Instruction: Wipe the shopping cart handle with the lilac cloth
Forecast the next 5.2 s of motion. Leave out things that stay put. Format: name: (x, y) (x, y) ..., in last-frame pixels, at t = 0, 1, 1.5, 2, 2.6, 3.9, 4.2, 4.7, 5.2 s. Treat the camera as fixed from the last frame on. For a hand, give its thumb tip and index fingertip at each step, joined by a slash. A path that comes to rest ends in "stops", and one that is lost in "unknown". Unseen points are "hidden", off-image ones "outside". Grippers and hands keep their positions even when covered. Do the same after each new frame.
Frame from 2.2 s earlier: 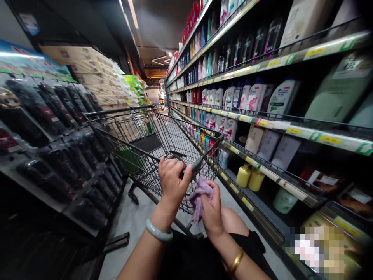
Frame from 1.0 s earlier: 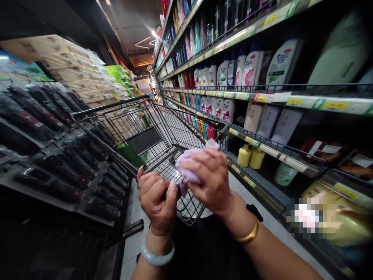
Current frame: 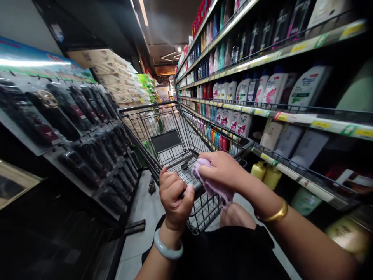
black wire shopping cart: (181, 152) (172, 147) (176, 149) (180, 143) (180, 141) (191, 141) (191, 141) (194, 141) (194, 142)
lilac cloth: (207, 177) (200, 168) (208, 160) (210, 151) (203, 162) (217, 163) (199, 176) (202, 174) (207, 173)
left hand: (188, 183)/(186, 198) (179, 163)/(182, 165) (186, 161)/(182, 176) (181, 155)/(176, 169) (182, 149)/(178, 158) (201, 153)/(186, 164) stops
right hand: (198, 166)/(203, 171) (182, 163)/(180, 165) (194, 163)/(197, 167) (197, 152)/(200, 153) (194, 154)/(193, 155) (218, 160)/(222, 154) (202, 169)/(204, 161) (203, 171)/(200, 168) (208, 171)/(204, 171)

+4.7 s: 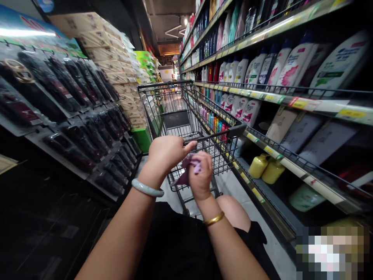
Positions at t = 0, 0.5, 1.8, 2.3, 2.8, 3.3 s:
lilac cloth: (191, 167) (199, 166) (220, 159) (218, 162) (210, 164) (201, 168)
left hand: (196, 142)/(178, 152) (195, 142)/(177, 152) (190, 144)/(170, 152) (194, 141)/(173, 150) (195, 138)/(176, 145) (195, 136)/(177, 142)
right hand: (194, 163)/(190, 160) (200, 163)/(195, 163) (228, 157)/(230, 153) (224, 159)/(228, 155) (213, 165)/(214, 159) (205, 166)/(201, 160)

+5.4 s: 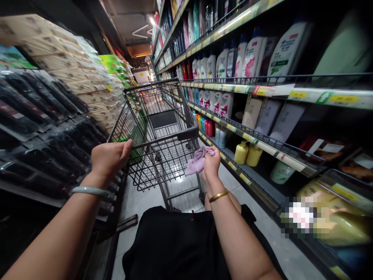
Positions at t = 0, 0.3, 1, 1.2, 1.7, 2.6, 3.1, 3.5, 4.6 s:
black wire shopping cart: (162, 134) (160, 134) (156, 133) (154, 131) (154, 129) (153, 131) (150, 131) (149, 133) (153, 134)
lilac cloth: (199, 159) (198, 156) (195, 146) (186, 136) (182, 136) (177, 155) (177, 154) (176, 144) (167, 137)
left hand: (131, 143)/(122, 157) (140, 137)/(136, 133) (173, 130)/(166, 142) (164, 132)/(159, 144) (158, 133)/(155, 146) (144, 136)/(146, 143) (165, 135)/(160, 147) (161, 137)/(156, 152) (150, 150)/(146, 167)

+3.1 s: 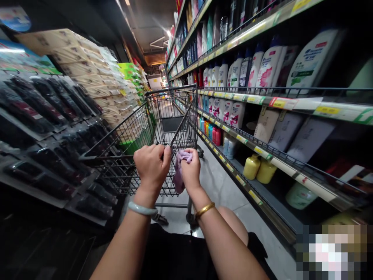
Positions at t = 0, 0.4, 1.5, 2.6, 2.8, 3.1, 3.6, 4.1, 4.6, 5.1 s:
lilac cloth: (181, 167) (180, 157) (172, 149) (184, 160) (175, 156) (168, 156) (171, 163) (168, 168) (169, 173) (177, 174)
left hand: (169, 146)/(164, 160) (165, 149)/(158, 165) (151, 164)/(145, 183) (154, 159)/(145, 177) (152, 157)/(144, 175) (148, 155)/(141, 172) (148, 152)/(140, 167) (150, 147)/(140, 161) (150, 147)/(136, 162) (142, 156)/(126, 175)
right hand: (182, 160)/(183, 152) (179, 155)/(180, 145) (169, 156)/(174, 142) (183, 156)/(187, 149) (175, 160)/(176, 151) (170, 163)/(170, 152) (170, 165)/(172, 157) (169, 170)/(172, 161) (170, 172)/(173, 163) (180, 167)/(182, 159)

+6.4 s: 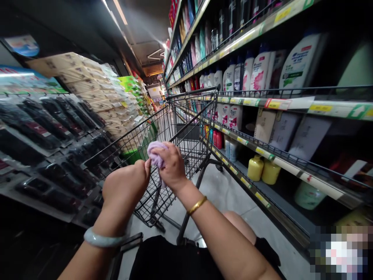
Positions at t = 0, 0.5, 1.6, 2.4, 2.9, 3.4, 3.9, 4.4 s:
black wire shopping cart: (169, 149) (163, 145) (160, 153) (166, 148) (164, 151) (166, 151) (165, 155) (168, 157)
lilac cloth: (156, 155) (153, 159) (168, 149) (144, 164) (155, 153) (163, 149) (147, 162) (148, 160)
left hand: (148, 166)/(139, 176) (137, 163)/(128, 176) (121, 170)/(114, 182) (118, 162)/(115, 174) (137, 153)/(134, 166) (130, 158)/(126, 173) (116, 165)/(114, 181) (107, 169)/(108, 185)
right hand: (162, 158)/(155, 150) (159, 159)/(148, 154) (169, 148)/(162, 145) (150, 163)/(140, 164) (162, 153)/(153, 151) (169, 151)/(159, 148) (152, 162)/(141, 163) (154, 158)/(145, 158)

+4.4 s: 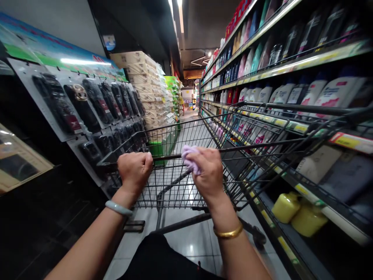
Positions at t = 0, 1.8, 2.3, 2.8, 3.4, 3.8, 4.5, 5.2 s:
black wire shopping cart: (203, 161) (181, 170) (178, 171) (180, 170) (190, 170) (195, 168) (211, 163) (207, 159)
lilac cloth: (191, 159) hidden (238, 154) (278, 157) (291, 160) (253, 169) (257, 180) (252, 182)
left hand: (150, 154)/(146, 168) (163, 161)/(166, 161) (162, 162)/(163, 162) (160, 163)/(161, 162) (169, 156)/(171, 149) (221, 150)/(201, 161) (228, 147)/(203, 155) (229, 145)/(203, 152)

